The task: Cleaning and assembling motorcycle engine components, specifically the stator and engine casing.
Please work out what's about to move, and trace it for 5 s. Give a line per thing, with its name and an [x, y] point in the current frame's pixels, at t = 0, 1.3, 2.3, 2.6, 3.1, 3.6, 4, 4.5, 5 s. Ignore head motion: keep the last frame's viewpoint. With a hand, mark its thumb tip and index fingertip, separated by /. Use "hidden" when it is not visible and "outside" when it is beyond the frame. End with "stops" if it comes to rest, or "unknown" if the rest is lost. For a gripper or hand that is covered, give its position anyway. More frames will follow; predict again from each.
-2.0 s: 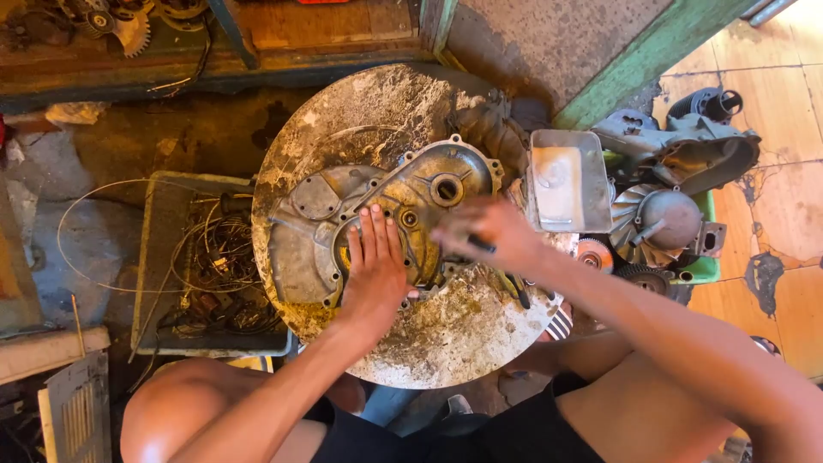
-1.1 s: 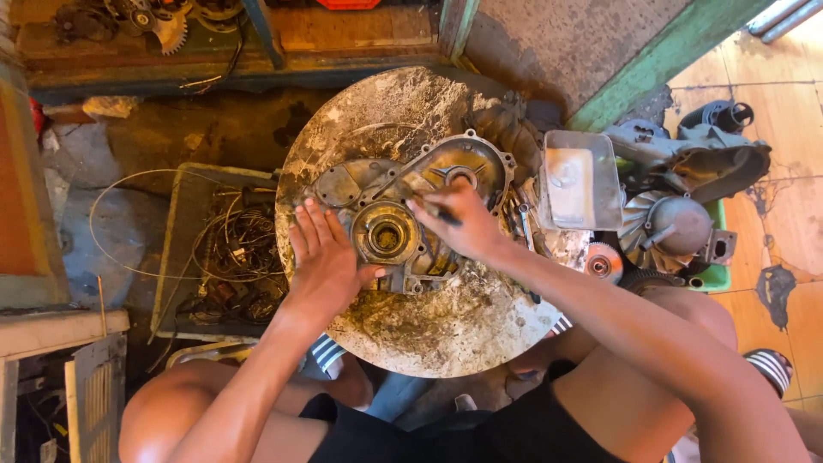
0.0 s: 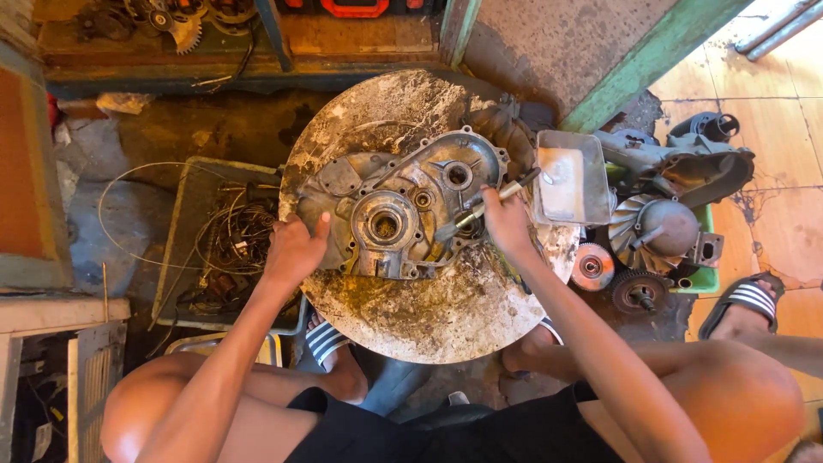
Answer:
grey metal engine casing half: [401, 208] [406, 202] [403, 208] [400, 207] [406, 212] [408, 222] [405, 228] [454, 226] [376, 137]
wooden paintbrush with black tip: [486, 206] [561, 207] stops
left hand: [330, 213]/[292, 222] [543, 268]/[553, 220] [330, 241]/[293, 241] [323, 233]/[293, 241] [383, 249]/[322, 221] [453, 291]/[397, 260] [429, 287]/[385, 265] [438, 293]/[396, 246] [381, 231]/[332, 206]
right hand: [482, 197]/[480, 204] [547, 229]/[554, 196] [471, 187]/[498, 176] [477, 177]/[475, 194] [493, 191]/[487, 209] [501, 209]/[527, 184] [497, 229]/[531, 186] [527, 210]/[569, 173] [449, 177]/[459, 149]

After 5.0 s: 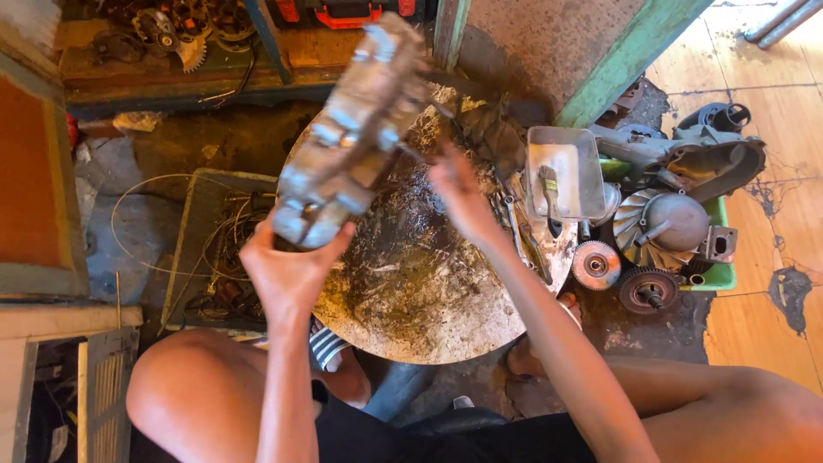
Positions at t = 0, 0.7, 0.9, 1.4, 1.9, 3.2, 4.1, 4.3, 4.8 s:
grey metal engine casing half: [354, 135] [316, 156] [327, 171] [352, 153] [642, 169] [662, 424] [635, 378] [636, 374] [650, 372]
left hand: [361, 226]/[314, 204] [321, 238]/[290, 226] [329, 254]/[293, 230] [344, 272]/[275, 278] [615, 266]/[559, 204] [657, 371]/[620, 377] [601, 326]/[567, 321] [608, 326]/[575, 320] [629, 340]/[603, 325]
right hand: [431, 172]/[443, 145] [388, 159]/[381, 168] [397, 170]/[389, 168] [499, 164]/[488, 167] outside [713, 445]/outside [684, 391]/[671, 404] [681, 391]/[668, 402] [688, 393]/[686, 395]

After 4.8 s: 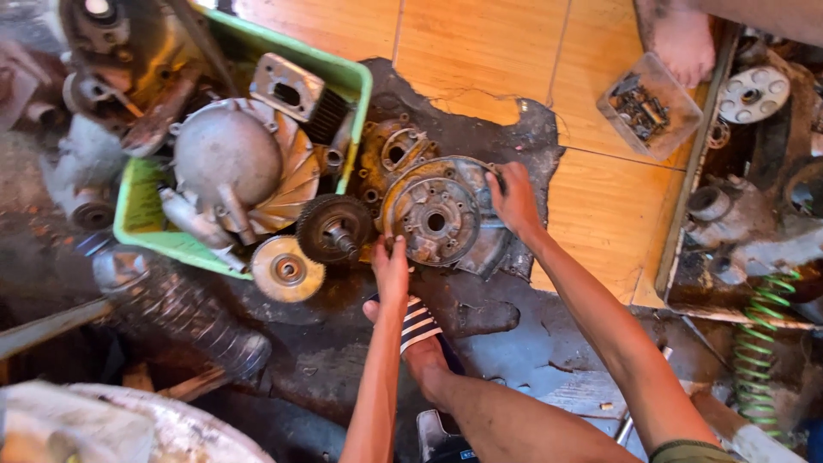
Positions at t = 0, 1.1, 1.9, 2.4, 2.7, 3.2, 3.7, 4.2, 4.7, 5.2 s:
grey metal engine casing half: [449, 216] [433, 235] stops
round domed metal cover: [228, 157] [232, 153] [235, 148] [191, 247] [184, 439] outside outside outside outside outside
left hand: [401, 238]/[382, 237] [205, 213]/[199, 207] [189, 191]/[191, 191] [68, 379]/[107, 291] outside outside outside outside outside outside
right hand: [488, 175]/[491, 172] [237, 207]/[226, 109] [234, 215]/[168, 101] [104, 400]/[1, 407] outside outside outside outside outside [77, 341]/outside

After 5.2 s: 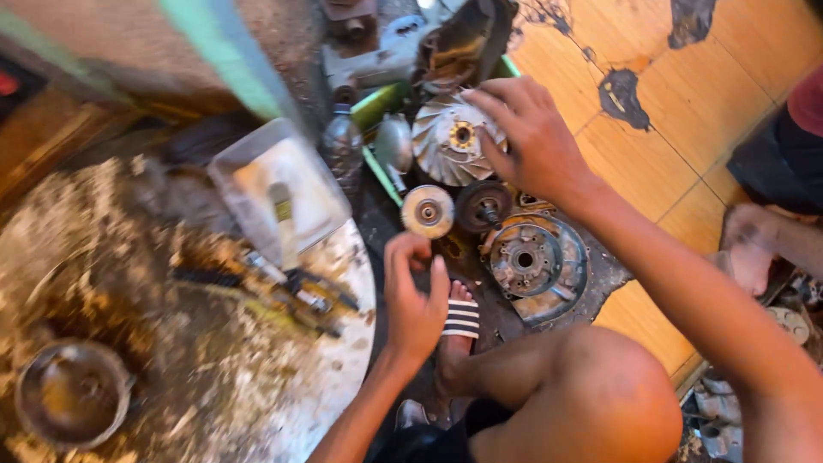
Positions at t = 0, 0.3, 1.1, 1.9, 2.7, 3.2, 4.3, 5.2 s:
finned metal flywheel: [459, 138] [459, 138] [459, 131] [458, 132] [458, 135] [462, 128] [465, 122] [502, 150]
left hand: [433, 258]/[429, 251] [451, 169]/[434, 164] [445, 149]/[406, 141] [450, 139]/[409, 144] [445, 137]/[406, 146] [459, 152]/[414, 154] [455, 140]/[422, 166] [474, 248]/[401, 213]
right hand: [478, 129]/[467, 93] [498, 149]/[505, 137] [474, 145]/[503, 127] [484, 136]/[507, 142] [488, 128]/[507, 138] [492, 115]/[506, 133] [485, 113]/[495, 118] [593, 132]/[619, 101]

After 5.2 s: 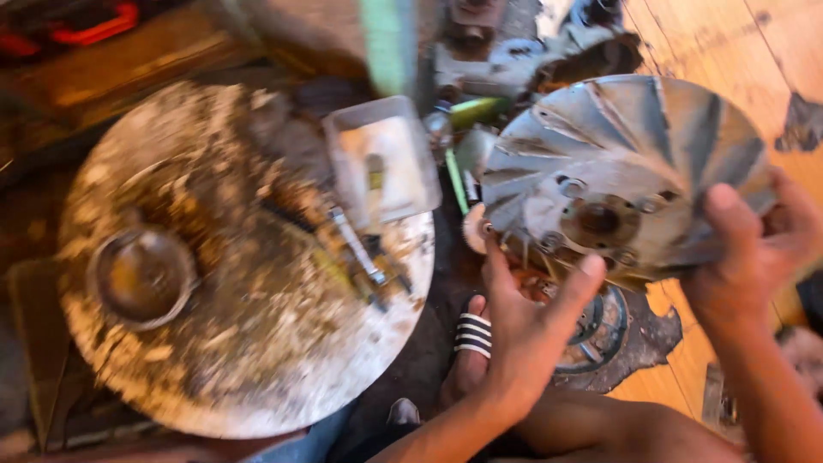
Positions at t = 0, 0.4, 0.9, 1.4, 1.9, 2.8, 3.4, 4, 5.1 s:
wooden paintbrush with black tip: [374, 197] [374, 197] [374, 197] [374, 197] [374, 197] [374, 197] [374, 197] [371, 197] [386, 179]
finned metal flywheel: [624, 184] [447, 283] [257, 345] [259, 343] [268, 334] stops
left hand: [587, 262]/[500, 212] [412, 431]/[391, 333] [225, 419]/[241, 398] [224, 399]/[237, 393] [235, 392]/[244, 386] [241, 401]/[242, 385] [77, 396]/[75, 349] [202, 283]/[133, 236] [317, 203]/[312, 177]
right hand: [719, 196]/[753, 175] [555, 247]/[583, 271] [290, 306]/[308, 311] [291, 304]/[320, 314] [299, 291]/[332, 303] [301, 303]/[314, 292] [323, 295]/[334, 237] [385, 245]/[375, 208] [376, 194]/[373, 188]

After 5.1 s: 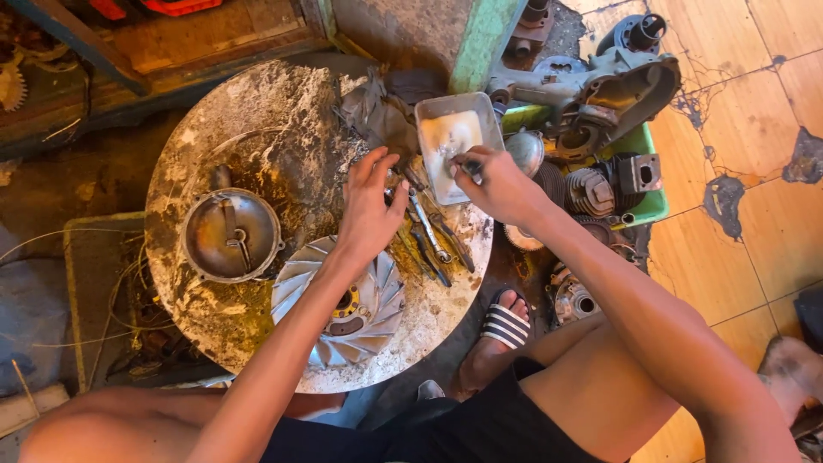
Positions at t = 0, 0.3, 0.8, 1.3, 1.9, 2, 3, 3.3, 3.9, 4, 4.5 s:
wooden paintbrush with black tip: [465, 166] [459, 171] [449, 179] [442, 180] [427, 174] [425, 172] [434, 180] [448, 166] [460, 164] [467, 163] [459, 174]
round domed metal cover: [231, 235] [231, 235] [226, 233] [252, 215] [316, 166] [318, 167] [354, 176] [367, 173] [364, 188] [360, 197] [333, 220]
left hand: [403, 182]/[397, 158] [381, 201]/[372, 177] [291, 246]/[193, 217] [306, 226]/[205, 201] [346, 205]/[280, 157] [360, 215]/[296, 147] [400, 208]/[330, 136] [416, 203]/[339, 135] [394, 203]/[338, 152] [385, 213]/[341, 166] [291, 196]/[339, 183]
right hand: [457, 179]/[451, 173] [455, 178]/[448, 174] [432, 193]/[441, 175] [418, 193]/[442, 171] [412, 178]/[424, 158] [411, 178]/[430, 152] [409, 172]/[445, 160] [427, 162]/[447, 162] [434, 163]/[437, 172] [448, 155]/[454, 158] [436, 165]/[433, 171]

